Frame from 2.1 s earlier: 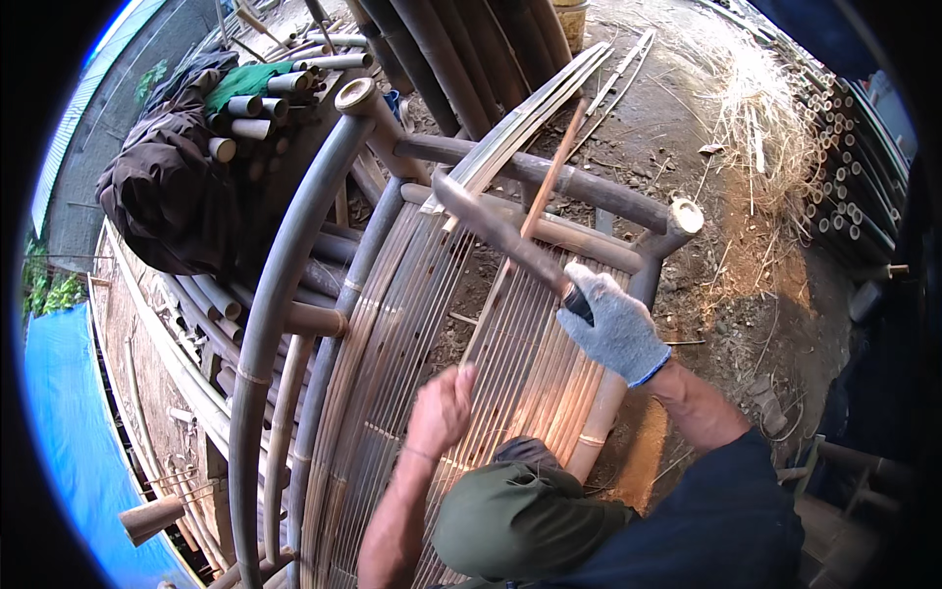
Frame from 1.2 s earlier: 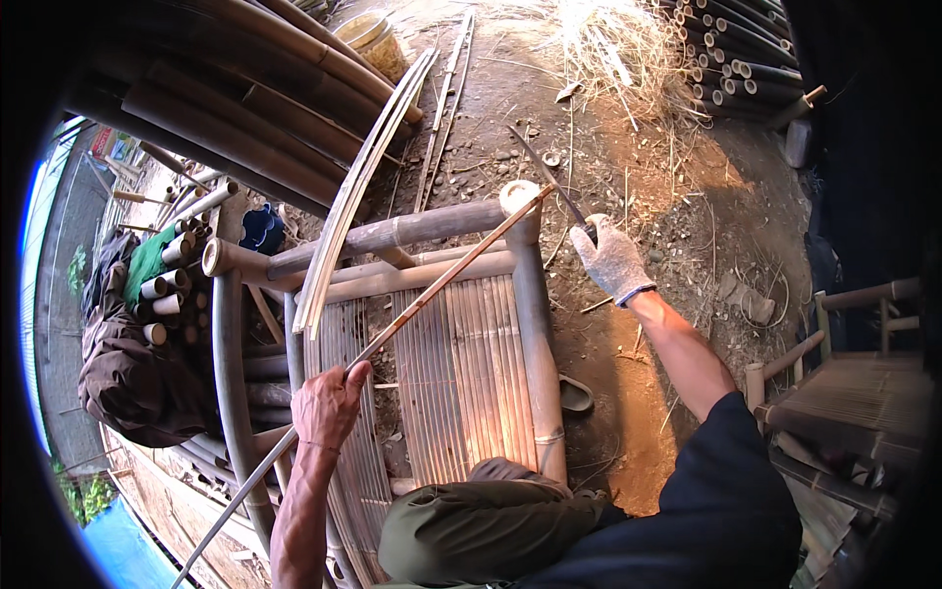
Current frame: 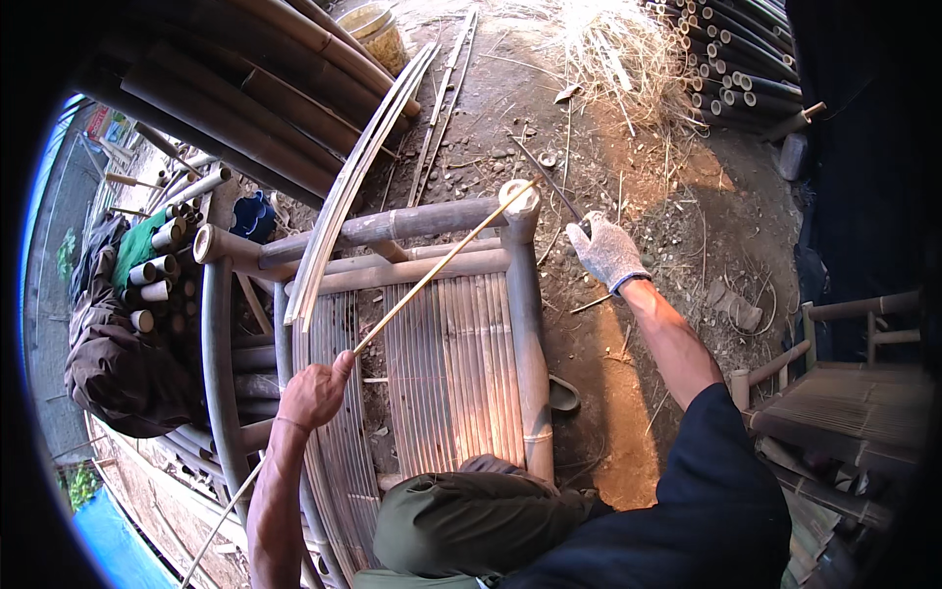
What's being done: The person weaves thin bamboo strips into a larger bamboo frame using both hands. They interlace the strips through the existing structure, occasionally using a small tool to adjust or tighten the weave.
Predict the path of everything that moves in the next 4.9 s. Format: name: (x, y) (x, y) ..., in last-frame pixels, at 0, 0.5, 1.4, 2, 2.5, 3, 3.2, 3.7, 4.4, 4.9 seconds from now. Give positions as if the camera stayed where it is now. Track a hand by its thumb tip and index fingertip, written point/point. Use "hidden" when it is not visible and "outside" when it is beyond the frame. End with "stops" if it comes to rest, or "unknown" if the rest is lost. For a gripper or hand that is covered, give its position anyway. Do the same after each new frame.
machete: (549, 183) (545, 177) (514, 313) hidden hidden hidden hidden (491, 265) stops
long thin bamboo slat: (319, 392) (320, 391) (316, 480) (406, 549) (434, 560) (435, 562) (426, 564) (408, 493) (408, 490) (406, 457)
left hand: (351, 352)/(330, 396) (346, 349)/(330, 405) (327, 460)/(323, 485) (397, 493)/(402, 502) (419, 563)/(436, 566) (433, 566)/(443, 566) (430, 575)/(442, 577) outside (432, 588)/(432, 586) (400, 462)/(384, 454)
right hand: (572, 225)/(589, 227) (572, 222)/(588, 225) (538, 377)/(553, 345) (397, 409)/(402, 402) (382, 310)/(402, 300) (389, 337)/(400, 326) (379, 345)/(376, 341) (367, 404)/(383, 394) (376, 398)/(382, 388) (385, 339)/(380, 335)

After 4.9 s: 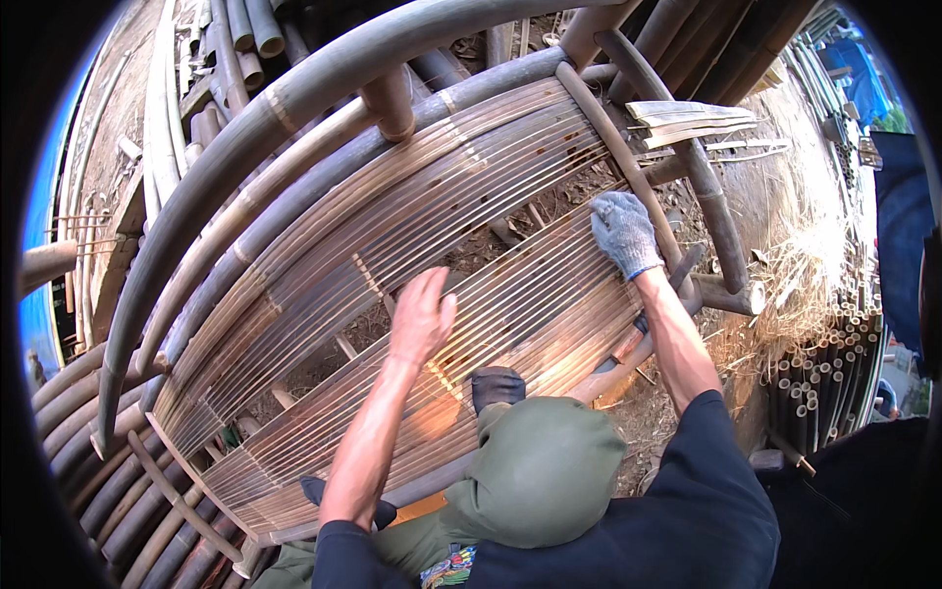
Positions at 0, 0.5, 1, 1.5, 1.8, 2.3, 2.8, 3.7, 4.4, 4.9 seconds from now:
long thin bamboo slat: (449, 294) (455, 291) (448, 297) (449, 298) (446, 297) (402, 332) (427, 313) (375, 347) (347, 370) (347, 370)
thin binding cord: hidden hidden hidden (530, 227) (558, 225) (589, 224) (546, 262) hidden hidden hidden
thin binding cord: hidden hidden hidden hidden hidden hidden hidden hidden (322, 341) (381, 334)
left hand: (452, 296)/(442, 269) (544, 283)/(517, 247) (515, 235)/(502, 233) (528, 232)/(518, 237) (540, 229)/(543, 232) (540, 238)/(536, 249) (536, 242)/(535, 253) (392, 365)/(393, 359) (276, 323)/(282, 318) (379, 347)/(380, 348)
right hand: (594, 213)/(593, 204) (564, 269)/(568, 277) (615, 185)/(622, 195) (545, 227)/(538, 213) (576, 245)/(572, 239) (700, 223)/(688, 228) (565, 283)/(562, 281) (527, 329)/(526, 302) (351, 347)/(351, 341) (378, 328)/(388, 320)

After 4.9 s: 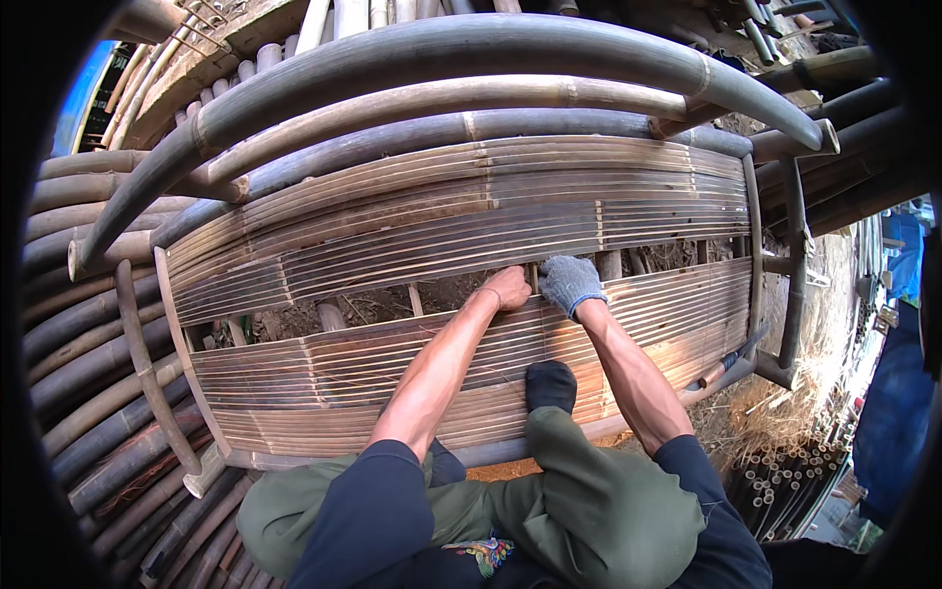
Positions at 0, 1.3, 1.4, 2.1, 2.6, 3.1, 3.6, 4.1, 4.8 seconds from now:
thin binding cord: (533, 283) (552, 316) (551, 328) (532, 310) (534, 308) (591, 290) (426, 280) (439, 300) (451, 312)
left hand: (522, 294)/(515, 296) (525, 302)/(517, 305) (525, 302)/(518, 306) (528, 302)/(524, 306) (503, 305)/(504, 288) (518, 331)/(515, 327) (387, 271)/(394, 276) (430, 309)/(431, 303) (414, 309)/(413, 290)
right hand: (542, 276)/(548, 273) (570, 349)/(581, 347) (572, 356)/(584, 358) (538, 321)/(543, 323) (566, 314)/(571, 317) (680, 279)/(681, 271) (452, 290)/(457, 286) (444, 298)/(454, 293) (466, 319)/(484, 293)

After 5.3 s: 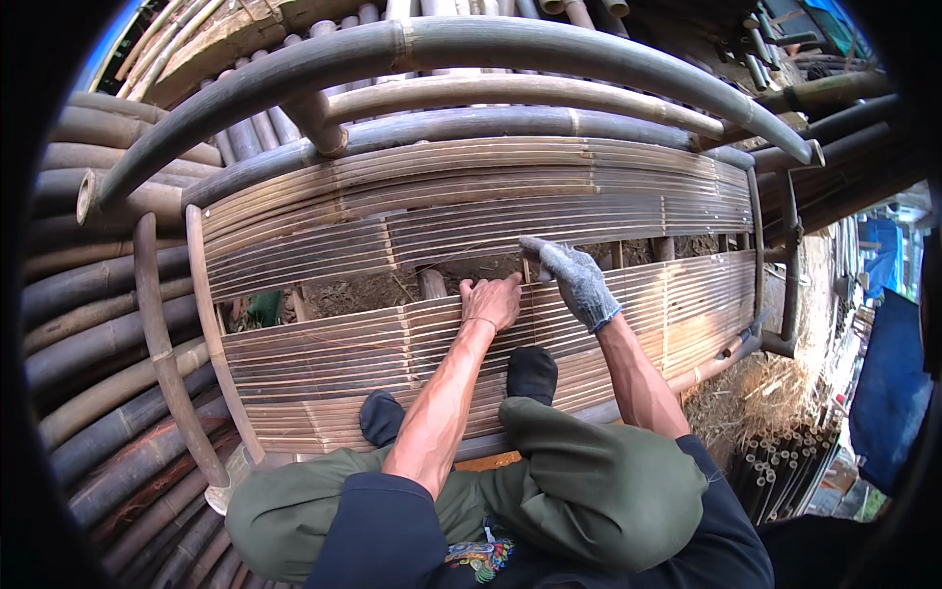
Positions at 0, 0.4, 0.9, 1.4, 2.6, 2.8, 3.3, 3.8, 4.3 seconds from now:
thin binding cord: (525, 265) (528, 285) (531, 289) (562, 295) hidden hidden hidden hidden hidden
thin binding cord: hidden hidden hidden hidden (296, 364) (296, 364) (314, 336) (312, 328) (307, 322)
left hand: (515, 289)/(516, 278) (511, 290)/(512, 282) (513, 296)/(509, 275) (526, 317)/(522, 310) (278, 320)/(277, 331) (284, 318)/(281, 337) (308, 308)/(313, 309) (303, 317)/(303, 314) (301, 315)/(304, 319)
right hand: (549, 251)/(533, 258) (539, 282)/(549, 296) (550, 288)/(555, 305) (597, 321)/(600, 307) (421, 266)/(439, 263) (386, 291)/(395, 289) (344, 315)/(344, 308) (329, 340)/(329, 332) (320, 335)/(325, 330)

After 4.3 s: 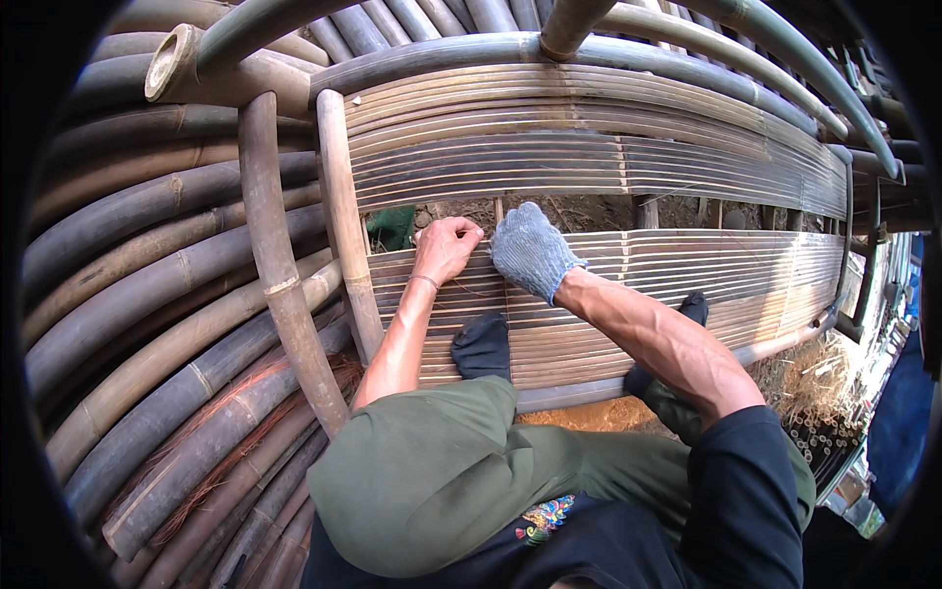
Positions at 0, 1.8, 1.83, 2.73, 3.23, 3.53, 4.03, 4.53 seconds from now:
thin binding cord: (487, 240) (519, 240) (519, 240) (510, 256) (601, 293) (529, 253) (513, 244) (532, 259)
left hand: (480, 232)/(477, 237) (477, 230)/(473, 232) (477, 230)/(473, 232) (502, 252)/(498, 257) (494, 244)/(482, 231) (488, 275)/(487, 234) (490, 274)/(489, 237) (498, 278)/(492, 238)
right hand: (507, 255)/(512, 250) (575, 257)/(590, 243) (575, 255)/(588, 245) (523, 273)/(522, 257) (778, 379)/(780, 377) (573, 282)/(577, 225) (534, 246)/(539, 242) (551, 271)/(571, 280)

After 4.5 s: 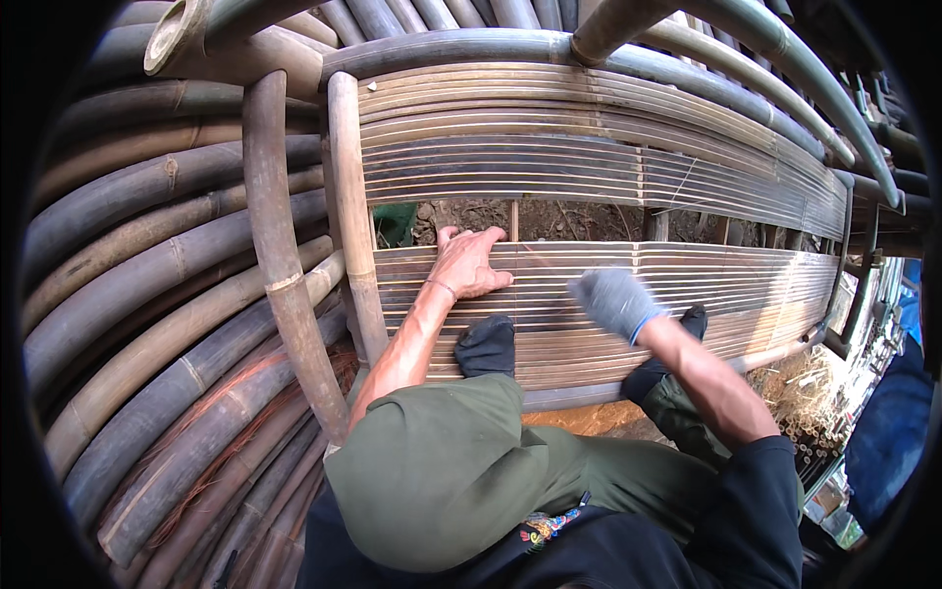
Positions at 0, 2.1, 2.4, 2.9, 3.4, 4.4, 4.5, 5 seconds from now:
thin binding cord: (545, 264) (626, 202) (685, 199) (660, 327) (590, 301) (615, 242) (616, 241) (627, 244)
left hand: (506, 279)/(500, 238) (546, 263)/(548, 256) (537, 259)/(539, 254) (592, 253)/(595, 259) (552, 364)/(549, 360) (577, 260)/(580, 253) (572, 258)/(571, 253) (591, 249)/(586, 244)
right hand: (563, 277)/(581, 287) (693, 168)/(675, 156) (822, 172)/(798, 155) (724, 411)/(724, 415) (622, 268)/(623, 257) (662, 224)/(663, 220) (662, 230)/(662, 224) (658, 238)/(660, 230)

